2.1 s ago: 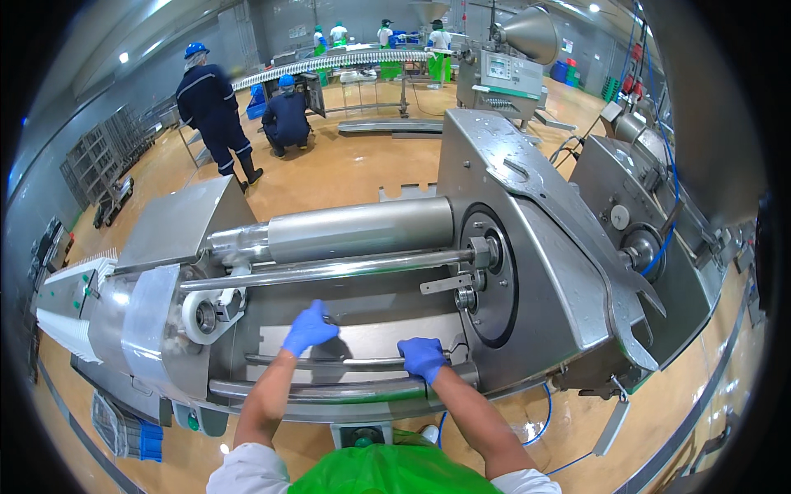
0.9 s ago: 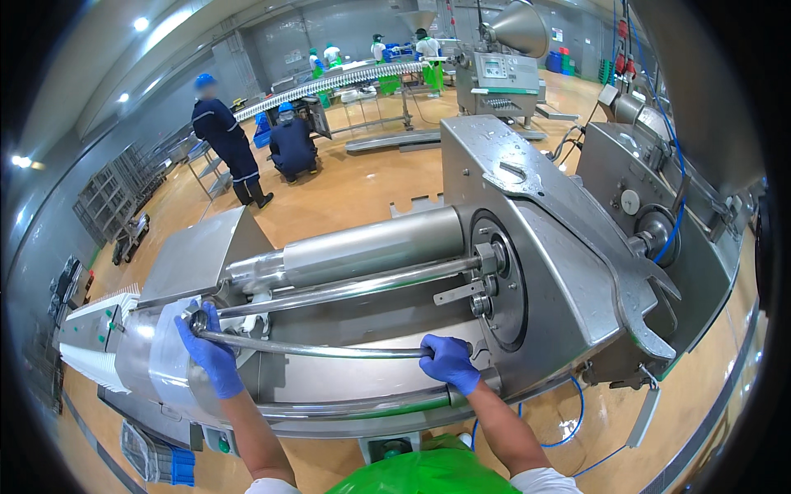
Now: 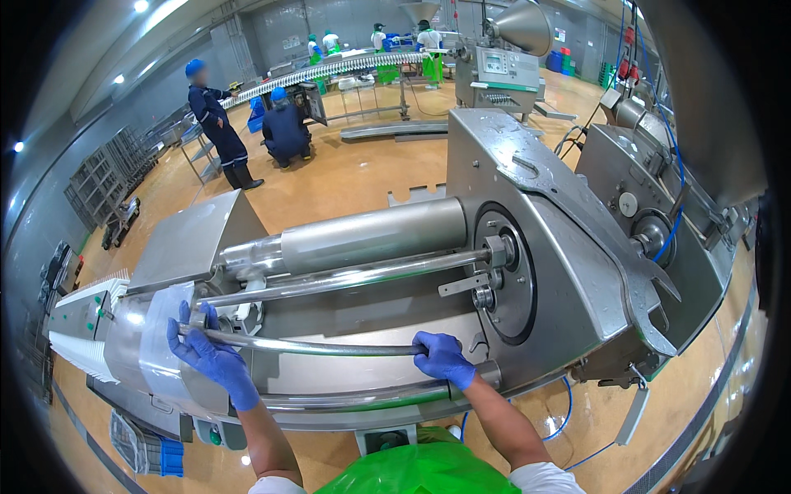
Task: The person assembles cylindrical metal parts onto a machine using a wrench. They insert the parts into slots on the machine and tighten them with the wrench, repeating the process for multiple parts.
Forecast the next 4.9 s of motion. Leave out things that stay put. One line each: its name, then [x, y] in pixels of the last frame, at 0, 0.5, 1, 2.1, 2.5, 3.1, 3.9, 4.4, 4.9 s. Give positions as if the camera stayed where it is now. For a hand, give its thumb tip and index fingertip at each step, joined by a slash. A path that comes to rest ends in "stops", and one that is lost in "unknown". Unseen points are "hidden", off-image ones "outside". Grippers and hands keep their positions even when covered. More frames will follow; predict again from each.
thin steel tube with hex nut: [309, 348] [317, 372] [329, 351] [356, 322] [351, 327] [359, 322] stops
left hand: [188, 328]/[170, 318] [382, 404]/[381, 367] [361, 362]/[343, 352] [365, 331]/[353, 322] [391, 327]/[374, 324] [446, 322]/[438, 303] [473, 297]/[469, 290] stops
right hand: [420, 355]/[418, 348] [400, 370]/[410, 350] [404, 353]/[415, 327] [462, 377]/[465, 362] [463, 377]/[463, 366] stops

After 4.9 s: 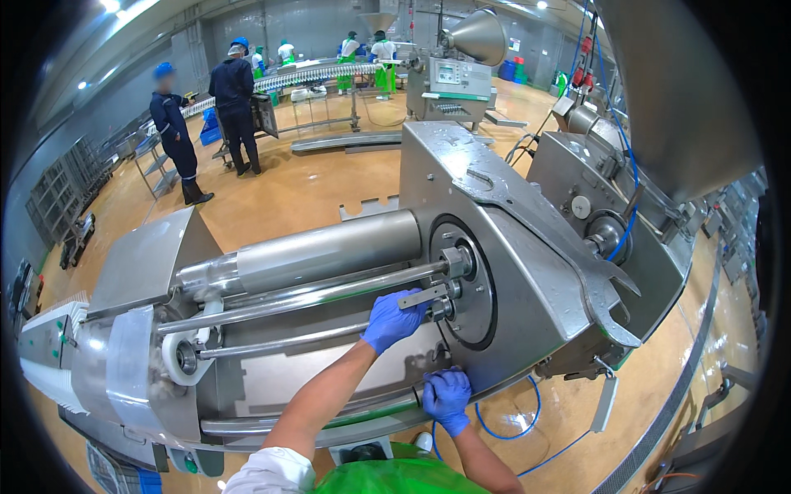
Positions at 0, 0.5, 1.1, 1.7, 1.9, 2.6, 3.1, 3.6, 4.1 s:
left hand: [433, 311]/[422, 297] [437, 316]/[422, 296] [441, 323]/[429, 290] [434, 329]/[434, 295] [439, 320]/[437, 300] stops

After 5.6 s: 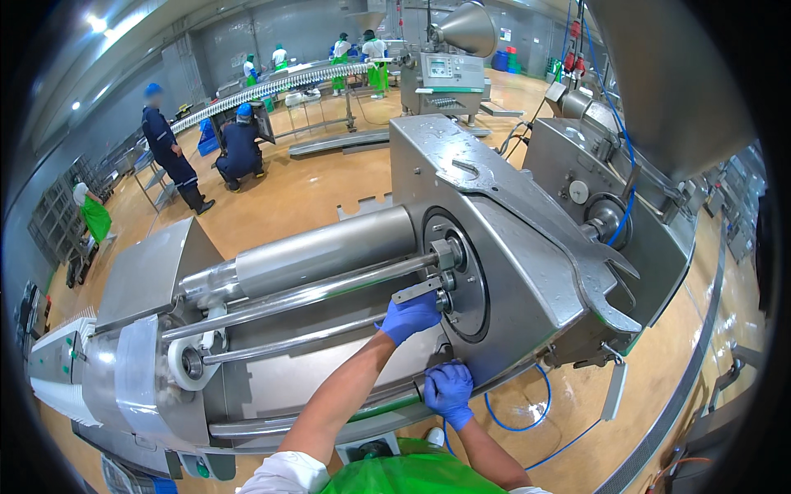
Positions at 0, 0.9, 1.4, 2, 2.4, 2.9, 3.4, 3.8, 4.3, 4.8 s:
left hand: [431, 308]/[431, 297] [434, 304]/[433, 292] [430, 323]/[421, 294] [433, 307]/[437, 279] [433, 314]/[432, 307] [428, 308]/[430, 295] [432, 307]/[432, 287] [437, 313]/[425, 285] [435, 312]/[429, 279] [459, 328]/[468, 308]
right hand: [428, 378]/[429, 374] [429, 381]/[430, 375] [444, 396]/[443, 383] [557, 386]/[553, 377] [521, 379]/[515, 374] [501, 384]/[497, 377] [500, 383]/[497, 374] [475, 391]/[475, 387] [492, 396]/[489, 391] [620, 366]/[630, 324]

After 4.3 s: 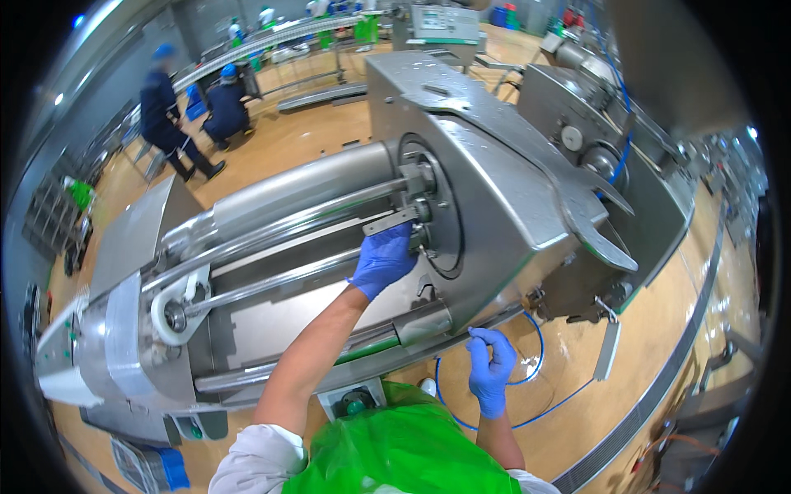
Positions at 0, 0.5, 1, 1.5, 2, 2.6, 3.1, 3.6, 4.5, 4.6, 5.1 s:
large double-ended flat wrench: [534, 152] [534, 152] [515, 158] [533, 157] stops
smaller double-ended flat wrench: [430, 296] [430, 296] [430, 296] [430, 296] [429, 276] [390, 288] [368, 295] [376, 300] [501, 239] [498, 234] [469, 250]
left hand: [416, 251]/[410, 216] [432, 259]/[440, 236] [501, 176]/[499, 134] [362, 365]/[366, 360] [441, 271]/[441, 268] [383, 291]/[384, 288] [355, 300]/[355, 295] [323, 336]/[339, 325] [413, 222]/[418, 169] [415, 213]/[421, 165] [423, 207]/[410, 184]
right hand: [475, 341]/[472, 335] [614, 313]/[625, 268] [621, 254]/[606, 228] [664, 280]/[648, 248] [625, 307]/[618, 272] [560, 336]/[556, 309] [485, 327]/[476, 317] [350, 379]/[336, 342] [555, 320]/[570, 292] [543, 315]/[557, 288] [481, 321]/[487, 311]

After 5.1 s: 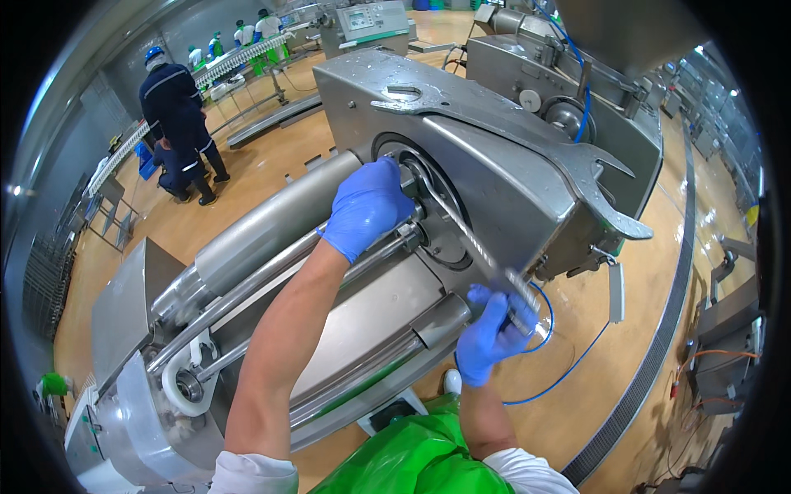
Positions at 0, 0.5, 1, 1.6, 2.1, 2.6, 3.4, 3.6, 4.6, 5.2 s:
large double-ended flat wrench: [519, 123] [519, 123] [519, 123] [519, 123] [519, 123] [519, 123] [519, 123] [519, 123] [580, 117] [489, 194]
smaller double-ended flat wrench: [467, 232] [489, 197] [482, 200] [471, 204] [474, 199] [474, 202] [472, 202] [474, 196] [495, 199] [495, 200]
left hand: [405, 201]/[386, 182] [415, 191]/[399, 148] [415, 178]/[399, 168] [406, 202]/[391, 191] [406, 196]/[390, 181] [406, 199]/[383, 177] [396, 202]/[384, 194] [396, 202]/[388, 195] [578, 252]/[588, 229] [581, 265]/[587, 217]
right hand: [499, 298]/[502, 286] [563, 216]/[572, 218] [549, 242]/[557, 244] [527, 253]/[541, 256] [543, 255]/[547, 257] [537, 263]/[545, 264] [543, 264]/[551, 263] [547, 259]/[555, 257] [712, 181]/[702, 189] [682, 365]/[646, 350]

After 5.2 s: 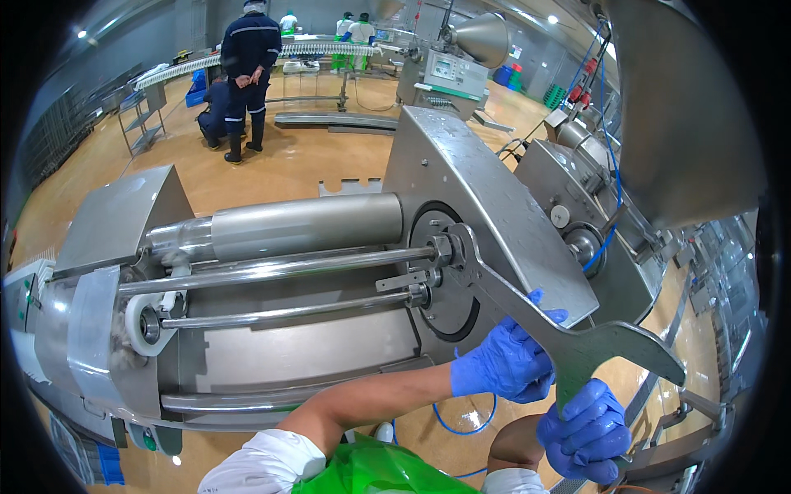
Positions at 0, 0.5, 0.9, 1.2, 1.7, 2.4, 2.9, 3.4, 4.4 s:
large double-ended flat wrench: [534, 315] [500, 310] [502, 304] [509, 258] [505, 289] [524, 293] [521, 259] [614, 263] [575, 278]
smaller double-ended flat wrench: [504, 303] [501, 275] [502, 273] [501, 295] [505, 274] [502, 317] [500, 304] [500, 295] [449, 358]
left hand: [549, 379]/[571, 344] [589, 321]/[598, 280] [588, 327]/[600, 293] [603, 332]/[601, 301] [595, 329]/[598, 304] [594, 362]/[603, 313] [597, 340]/[605, 267] [554, 346]/[576, 309] [482, 444]/[499, 440]
right hand: [608, 469]/[582, 454] [584, 441]/[545, 445] [617, 424]/[562, 446] [680, 327]/[621, 386] [649, 395]/[592, 428] [650, 357]/[602, 392] [670, 269]/[635, 329] [702, 398]/[679, 397] [570, 397]/[568, 374]

